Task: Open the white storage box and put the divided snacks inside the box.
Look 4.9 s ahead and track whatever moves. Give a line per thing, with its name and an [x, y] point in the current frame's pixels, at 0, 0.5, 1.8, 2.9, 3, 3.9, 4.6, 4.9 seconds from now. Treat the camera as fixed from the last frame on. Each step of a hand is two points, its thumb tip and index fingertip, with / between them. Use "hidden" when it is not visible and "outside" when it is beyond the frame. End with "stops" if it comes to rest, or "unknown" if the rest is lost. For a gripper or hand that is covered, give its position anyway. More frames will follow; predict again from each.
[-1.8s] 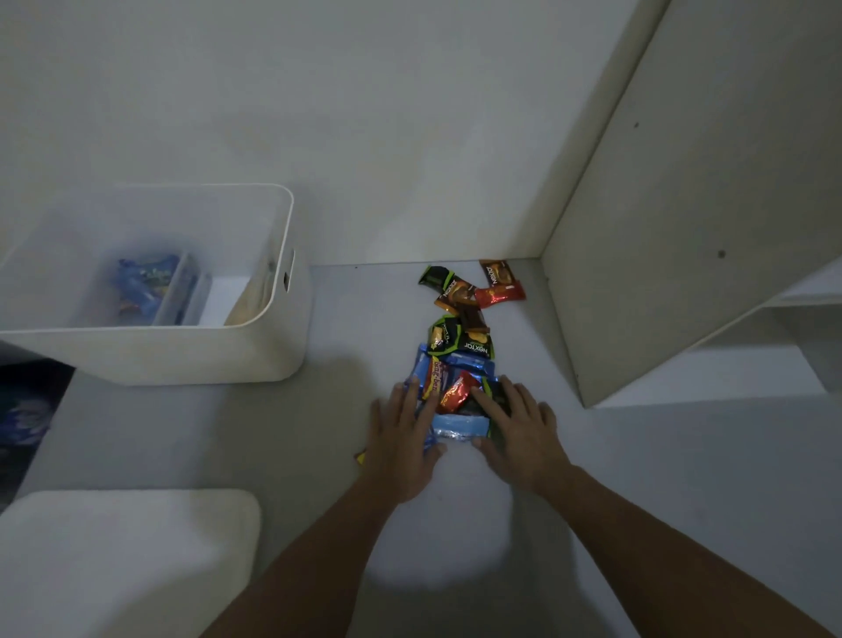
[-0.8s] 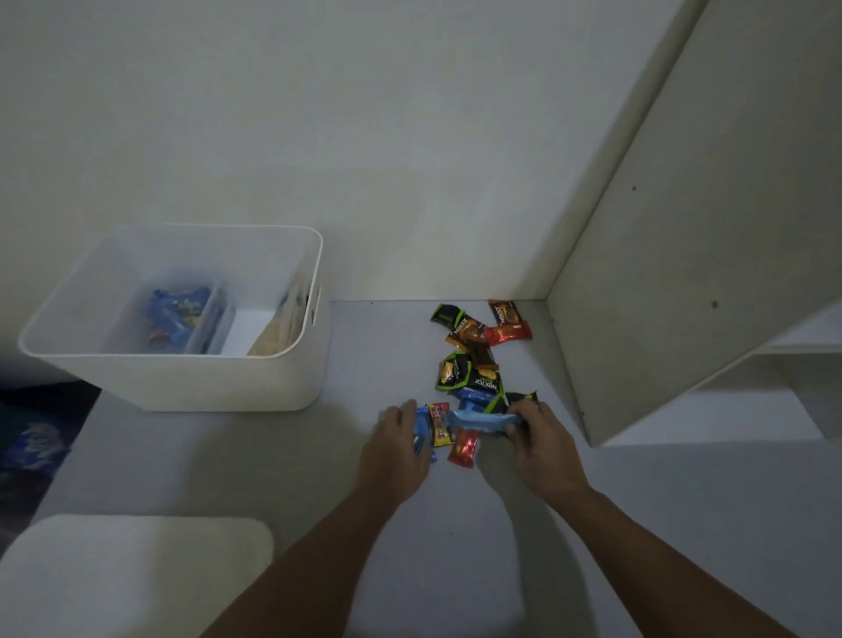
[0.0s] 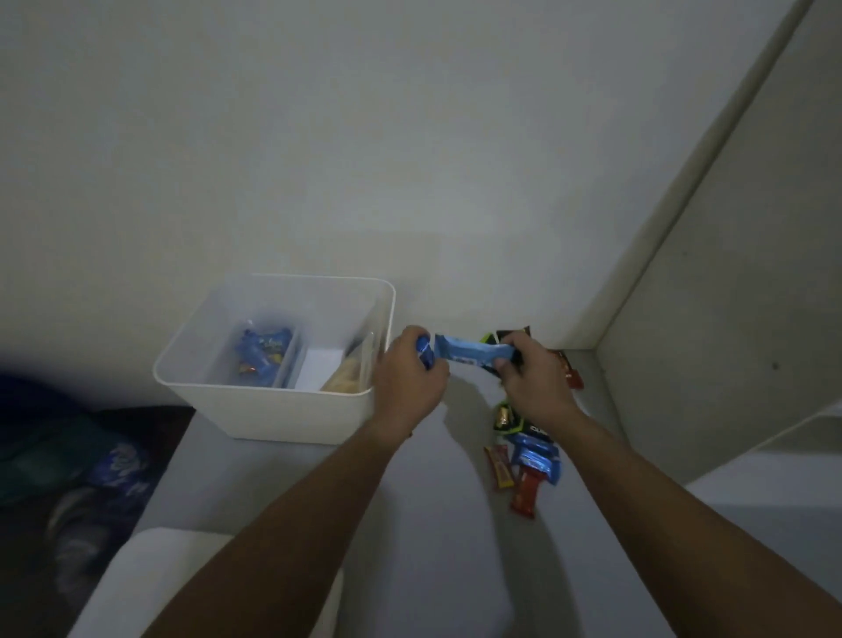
light blue and green snack packet bunch: [476, 351] [343, 308] [314, 369] stops
blue and red snack packet bunch: [424, 351] [273, 298] hidden hidden hidden hidden hidden hidden
blue and yellow snack packet bunch: [535, 463] [535, 463] [535, 463] [533, 459] [533, 460] [510, 454] [469, 388] [378, 301]
blue and black-green snack packet bunch: [533, 435] [533, 435] [533, 435] [544, 436] [550, 440] [569, 446] [526, 393] [441, 314]
left hand: [437, 363]/[430, 342] [294, 303]/[283, 301] [526, 496]/[502, 411] [518, 457]/[511, 421] [515, 457]/[509, 429] [524, 464]/[510, 435] [483, 402]/[471, 370] [395, 318]/[375, 280]
right hand: [496, 359]/[496, 352] [340, 309]/[347, 296] [555, 475]/[554, 425] [548, 470]/[547, 441] [557, 466]/[555, 442] [586, 464]/[575, 434] [538, 404]/[532, 383] [448, 317]/[445, 298]

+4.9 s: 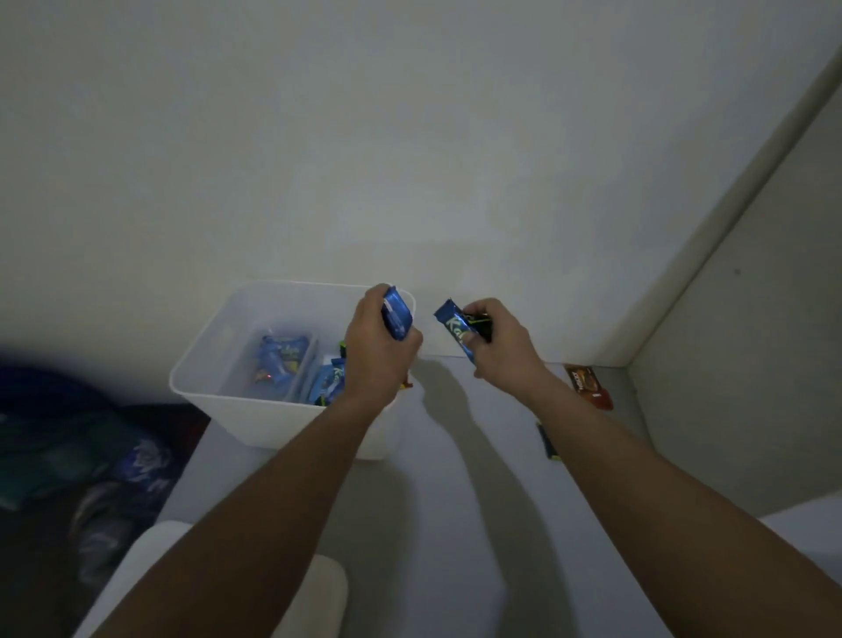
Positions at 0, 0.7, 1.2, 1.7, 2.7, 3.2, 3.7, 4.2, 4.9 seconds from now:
white box lid: [217, 589] [217, 589] [217, 589] [217, 589] [217, 589] [217, 589] [217, 589] [217, 589] outside
blue and yellow snack packet bunch: [396, 314] [349, 361] [321, 390] [321, 390] [321, 390] hidden hidden hidden hidden
blue and black-green snack packet bunch: [462, 328] [346, 366] [346, 366] [346, 366] [346, 366] hidden hidden hidden hidden
black-green and brown snack packet bunch: [536, 385] [534, 385] [533, 385] [535, 390] [508, 395] [404, 330] [319, 374] [319, 374] hidden
red, brown and green snack packet bunch: [589, 388] [589, 388] [579, 387] [575, 392] [568, 399] [457, 319] [344, 369] [316, 375] [316, 375]
left hand: [413, 334]/[393, 293] [314, 327]/[318, 338] [525, 372]/[518, 353] [554, 393]/[539, 374] [513, 387]/[512, 381] [406, 328]/[401, 315] [295, 373]/[286, 331] [225, 382]/[234, 374] [147, 615]/[125, 582]
right hand: [469, 334]/[467, 314] [411, 303]/[411, 299] [590, 360]/[585, 364] [556, 450]/[582, 378] [576, 415]/[573, 401] [455, 340]/[454, 318] [336, 351]/[342, 306] [337, 386]/[339, 384] outside/[324, 607]

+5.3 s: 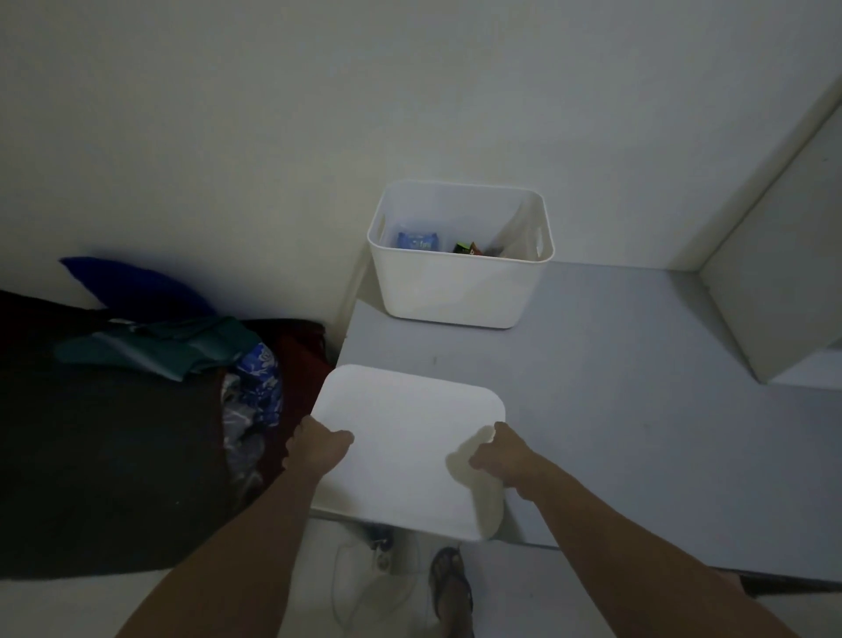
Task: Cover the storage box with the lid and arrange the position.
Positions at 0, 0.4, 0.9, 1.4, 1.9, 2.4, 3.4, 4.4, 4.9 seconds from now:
white storage box: [459, 258] [459, 258] [459, 258] [459, 258] [459, 258] [459, 258] [459, 258] [461, 276] [463, 277]
white box lid: [409, 450] [438, 395] [462, 269] [468, 252] [460, 265] [462, 273] [466, 295] [461, 288] [464, 285]
left hand: [354, 438]/[322, 433] [351, 373]/[326, 386] [372, 236]/[367, 248] [398, 204]/[395, 204] [375, 211]/[387, 204] [383, 211]/[374, 198] [423, 197]/[403, 180] [447, 225]/[426, 206] [461, 231]/[432, 211]
right hand: [473, 458]/[493, 431] [521, 389]/[545, 377] [566, 258]/[565, 255] [565, 208]/[559, 212] [548, 220]/[541, 224] [537, 224]/[542, 215] [523, 223]/[524, 213] [479, 228]/[496, 227] [479, 240]/[499, 228]

